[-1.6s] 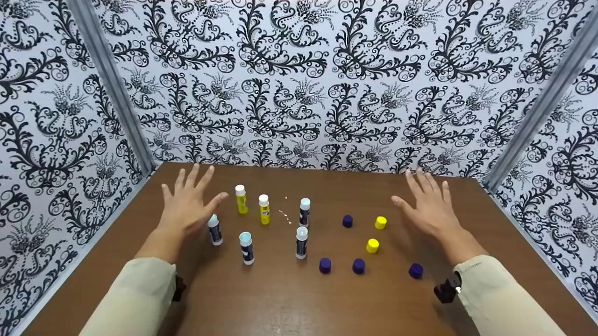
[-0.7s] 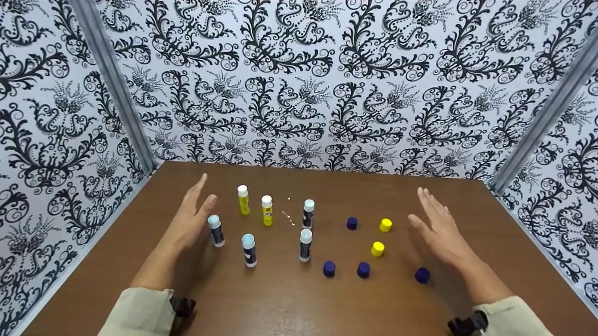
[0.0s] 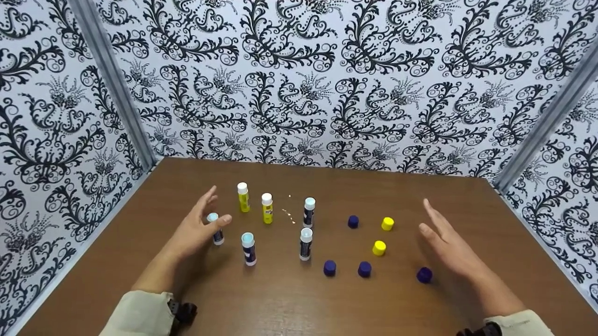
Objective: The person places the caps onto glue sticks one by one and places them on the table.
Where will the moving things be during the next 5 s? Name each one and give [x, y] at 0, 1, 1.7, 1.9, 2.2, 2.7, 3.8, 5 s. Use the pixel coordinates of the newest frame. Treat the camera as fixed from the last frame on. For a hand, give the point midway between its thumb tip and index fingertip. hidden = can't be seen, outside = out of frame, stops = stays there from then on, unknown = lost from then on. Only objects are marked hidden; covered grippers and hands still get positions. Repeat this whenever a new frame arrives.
dark blue glue stick: [217, 231] [214, 230] [215, 229] [215, 229] [216, 229] [215, 229] [220, 224] [225, 218]
dark blue cap: [424, 274] [424, 274] [423, 274] [423, 273] [422, 273] [422, 272] [416, 262] [413, 253]
left hand: [224, 203] [221, 229] [222, 229] [222, 229] [222, 229] [221, 229] [224, 223] [229, 217]
right hand: [424, 215] [417, 250] [420, 275] [420, 276] [420, 277] [421, 276] [417, 263] [413, 254]

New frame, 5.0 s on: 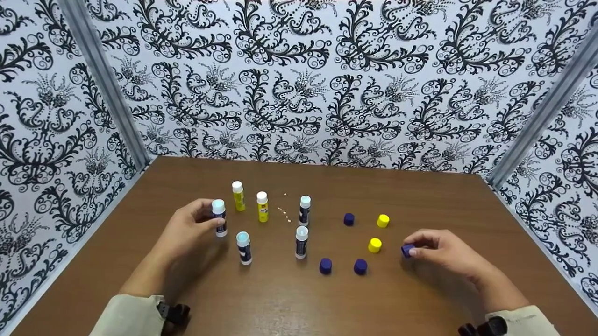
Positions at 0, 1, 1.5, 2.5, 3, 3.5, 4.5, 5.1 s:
dark blue glue stick: [220, 217] [229, 211] [243, 209] [266, 211] [272, 217] [280, 223] [293, 232] [298, 240]
dark blue cap: [408, 250] [396, 244] [388, 236] [374, 228] [369, 225] [366, 226] [355, 233] [350, 237]
left hand: [224, 216] [234, 210] [249, 208] [273, 210] [281, 216] [290, 224] [303, 236] [307, 245]
right hand: [408, 251] [397, 245] [390, 236] [376, 228] [371, 229] [368, 229] [359, 236] [353, 240]

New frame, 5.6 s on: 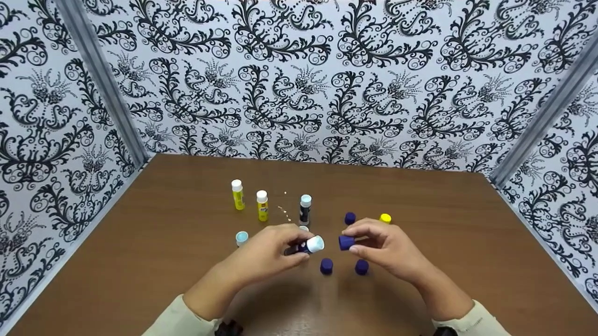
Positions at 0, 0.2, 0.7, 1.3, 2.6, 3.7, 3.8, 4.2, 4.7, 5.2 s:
dark blue glue stick: [305, 246] [305, 247] [308, 252] [309, 257] [310, 259] [314, 259] [314, 259] [314, 259] [321, 250] [324, 237]
dark blue cap: [346, 242] [344, 243] [339, 248] [334, 254] [333, 257] [335, 257] [335, 257] [335, 257] [342, 249] [346, 237]
left hand: [314, 251] [316, 250] [320, 256] [324, 263] [321, 265] [328, 263] [329, 263] [329, 262] [334, 254] [338, 243]
right hand: [349, 245] [347, 246] [343, 251] [338, 257] [334, 261] [337, 258] [337, 259] [338, 259] [344, 252] [351, 242]

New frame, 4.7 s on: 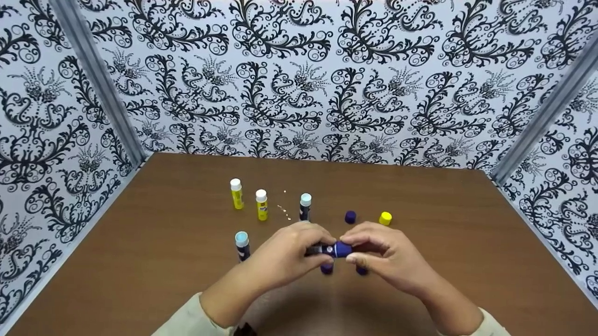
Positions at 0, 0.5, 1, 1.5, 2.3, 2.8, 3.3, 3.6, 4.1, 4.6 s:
dark blue glue stick: [322, 250] [325, 237] [319, 221] [308, 206] [275, 175] [256, 160] [241, 154] [235, 156] [227, 164] [227, 173]
dark blue cap: [344, 249] [347, 237] [345, 218] [325, 200] [280, 163] [259, 144] [241, 138] [233, 140] [225, 149] [225, 159]
left hand: [335, 254] [339, 243] [334, 226] [321, 207] [281, 174] [260, 155] [242, 149] [236, 151] [227, 159] [226, 170]
right hand: [346, 252] [353, 242] [361, 230] [371, 220] [381, 213] [385, 213] stops

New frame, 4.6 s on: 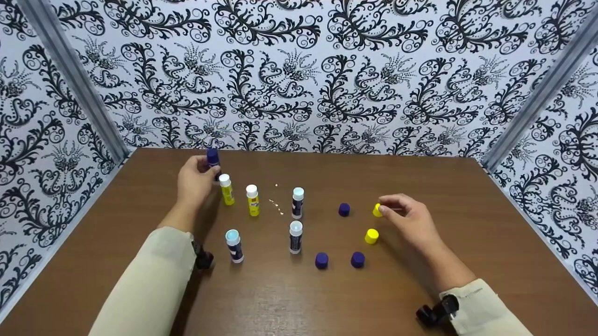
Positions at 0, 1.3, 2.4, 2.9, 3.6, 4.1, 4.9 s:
dark blue glue stick: [215, 168] [216, 180] stops
dark blue cap: [212, 154] [213, 167] stops
left hand: [214, 165] [216, 177] [209, 177] [213, 175] [216, 176] [223, 180] [229, 188]

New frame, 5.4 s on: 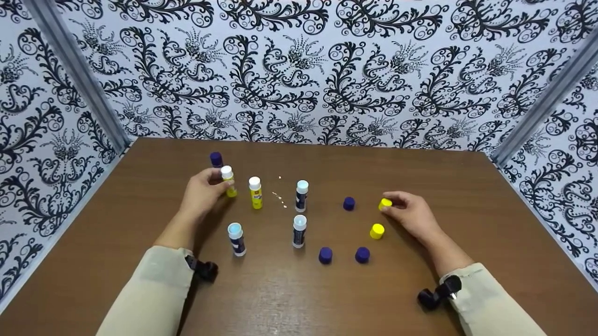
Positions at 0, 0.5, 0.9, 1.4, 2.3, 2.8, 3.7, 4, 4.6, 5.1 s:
yellow glue stick: [229, 182] [230, 182] [227, 181] [226, 179] [230, 169] [240, 169] [263, 178] [268, 183] [277, 188] [286, 193]
yellow cap: [385, 204] [386, 204] [385, 203] [385, 203] [378, 198] [375, 199] [369, 200] [367, 202] stops
left hand: [230, 179] [231, 179] [229, 178] [227, 176] [233, 166] [244, 166] [269, 178] [276, 182] [286, 189] [295, 196]
right hand: [384, 204] [385, 204] [387, 203] [386, 201] [380, 199] [376, 199] [371, 202] stops

